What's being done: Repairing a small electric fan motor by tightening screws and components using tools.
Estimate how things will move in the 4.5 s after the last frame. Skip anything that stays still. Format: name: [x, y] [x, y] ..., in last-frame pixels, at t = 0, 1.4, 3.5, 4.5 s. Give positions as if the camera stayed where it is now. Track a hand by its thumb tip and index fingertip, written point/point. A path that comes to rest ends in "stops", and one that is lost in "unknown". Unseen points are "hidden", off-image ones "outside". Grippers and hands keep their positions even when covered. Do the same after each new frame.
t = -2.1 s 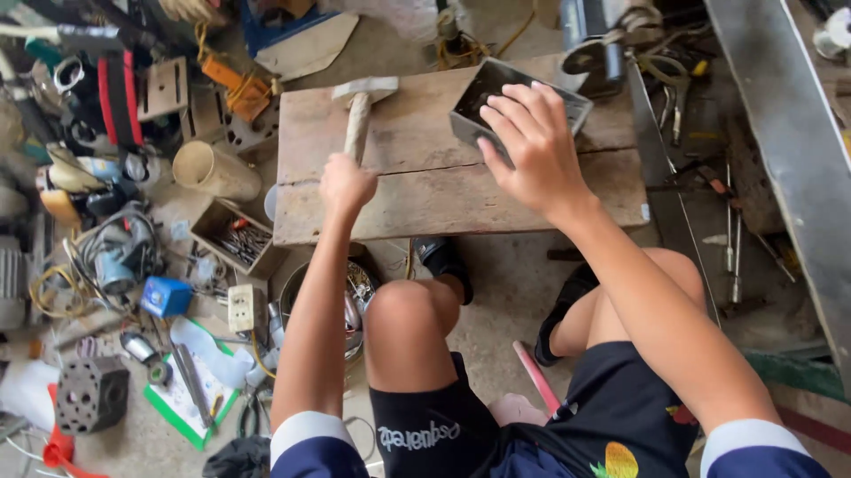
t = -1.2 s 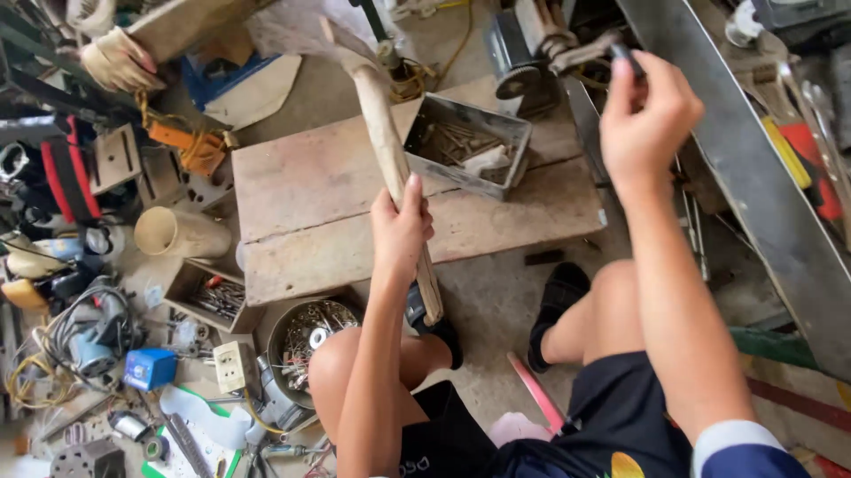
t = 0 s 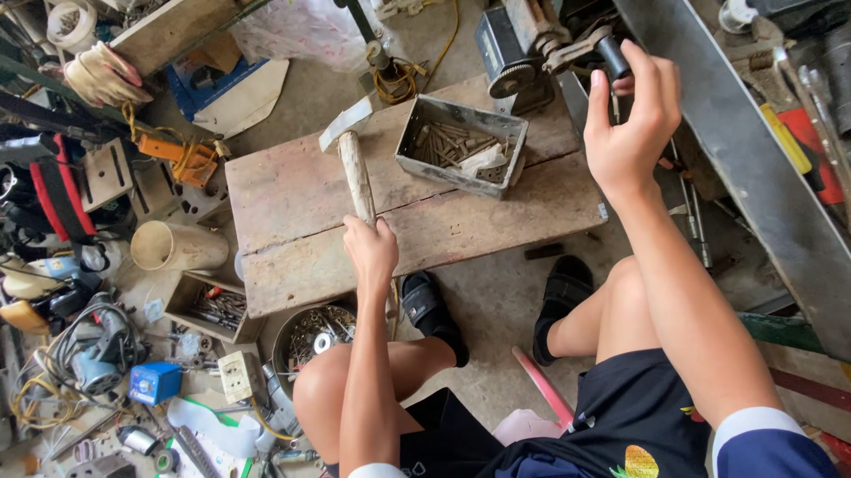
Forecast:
wooden-handled hammer: [359, 186] [390, 193] stops
winding machine crank with black handle: [610, 56] [575, 56] stops
left hand: [380, 218]/[363, 225] [513, 184]/[523, 133] [586, 164]/[581, 119] [560, 197]/[586, 185]
right hand: [602, 73]/[624, 46] [539, 179]/[537, 151] outside/[709, 4] [632, 202]/[610, 171]

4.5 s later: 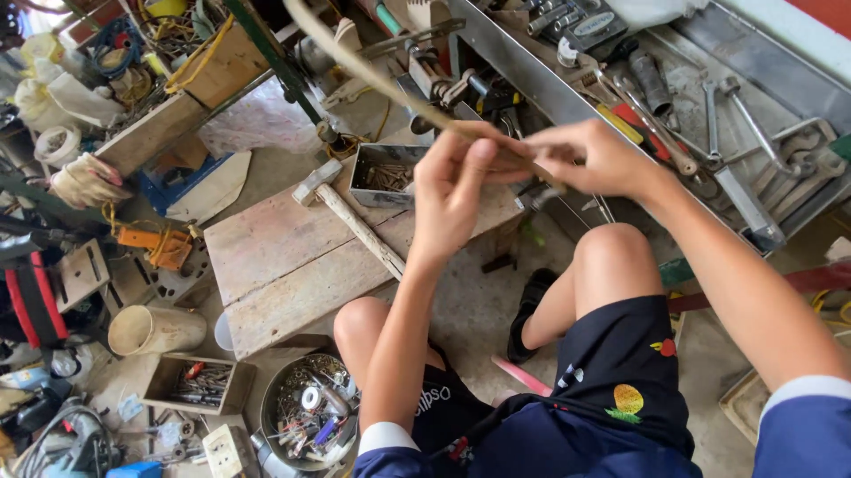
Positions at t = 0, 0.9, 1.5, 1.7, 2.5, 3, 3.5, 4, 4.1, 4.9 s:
green air blow gun with hose: [445, 122] [424, 184] [340, 226] [314, 210] outside outside outside outside hidden hidden
left hand: [486, 141]/[500, 133] [476, 239]/[480, 247] [225, 117]/[283, 116] [224, 201]/[223, 181] [266, 89]/[275, 111] outside outside outside outside [302, 30]/outside
right hand: [546, 162]/[526, 146] [351, 50]/[339, 86] [336, 240]/[328, 229] [303, 221]/[296, 208] outside outside outside outside outside [287, 24]/outside

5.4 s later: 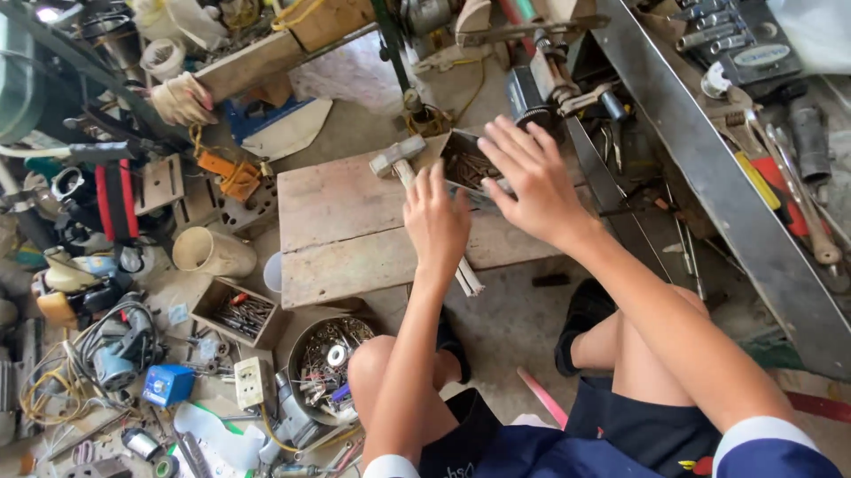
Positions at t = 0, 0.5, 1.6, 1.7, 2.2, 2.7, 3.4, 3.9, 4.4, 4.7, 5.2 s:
wooden-handled hammer: [410, 183] [424, 205] [454, 129] [454, 122] [470, 107] [512, 107] [527, 99] [512, 96] [518, 103] [523, 99] [537, 102]
winding machine crank with black handle: [610, 102] [610, 102] [611, 133] [588, 141] [571, 122] [635, 129] [594, 151] [571, 131] [620, 137] [559, 135] [646, 106]
left hand: [461, 191]/[436, 161] [442, 213]/[411, 199] [465, 144]/[469, 163] [464, 142]/[468, 163] [476, 126]/[483, 147] [513, 129]/[515, 152] [529, 109]/[533, 138] [523, 116]/[521, 139] [525, 123]/[524, 146] [530, 121]/[529, 145] [531, 109]/[546, 133]
right hand: [487, 181]/[482, 139] [497, 180]/[487, 140] [613, 138]/[617, 144] [585, 155]/[593, 162] [563, 145]/[559, 158] [633, 139]/[640, 149] [587, 167]/[599, 173] [559, 152]/[567, 153] [615, 148]/[623, 157] [550, 155]/[555, 156] [637, 117]/[644, 122]

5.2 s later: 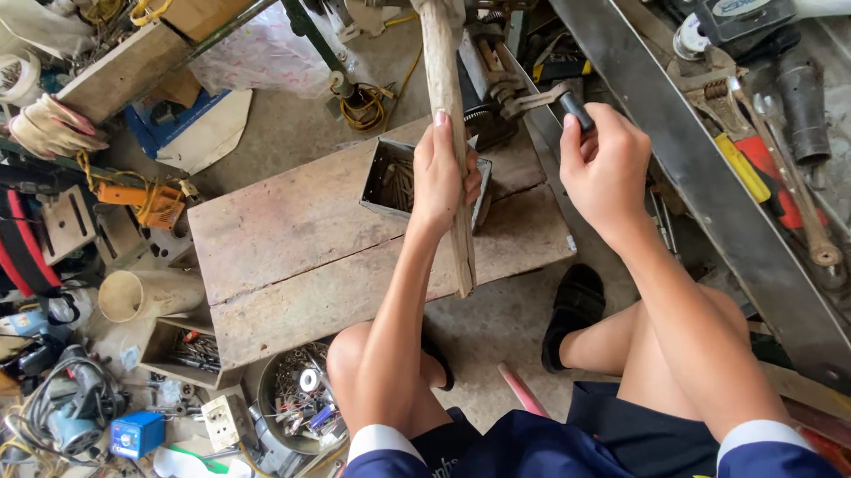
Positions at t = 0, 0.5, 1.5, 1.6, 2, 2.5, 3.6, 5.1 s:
wooden-handled hammer: [447, 106] [430, 108] [433, 100] [438, 102] [428, 107] [386, 118] [417, 108] [420, 99]
winding machine crank with black handle: [573, 108] [538, 144] [532, 150] [497, 167] [514, 125] [577, 90] [483, 150] [498, 164]
left hand: [442, 116]/[466, 141] [435, 129]/[454, 151] [438, 122]/[450, 148] [443, 123]/[452, 149] [429, 122]/[447, 154] [386, 132]/[419, 159] [420, 126]/[439, 156] [430, 122]/[441, 148]
right hand: [567, 116]/[576, 120] [537, 159]/[550, 166] [525, 172]/[532, 177] [491, 193]/[499, 198] [508, 146]/[510, 166] [585, 95]/[570, 143] [482, 174]/[500, 200] [498, 181]/[505, 185]

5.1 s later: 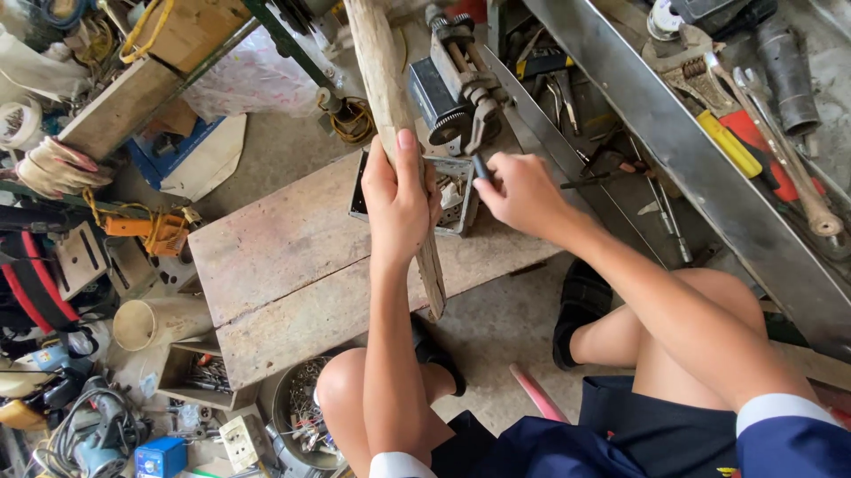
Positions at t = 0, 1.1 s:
wooden-handled hammer: [391, 113] [339, 108]
winding machine crank with black handle: [480, 166] [521, 97]
left hand: [402, 134]/[417, 156] [361, 122]/[373, 139]
right hand: [482, 182]/[490, 185] [521, 106]/[527, 98]

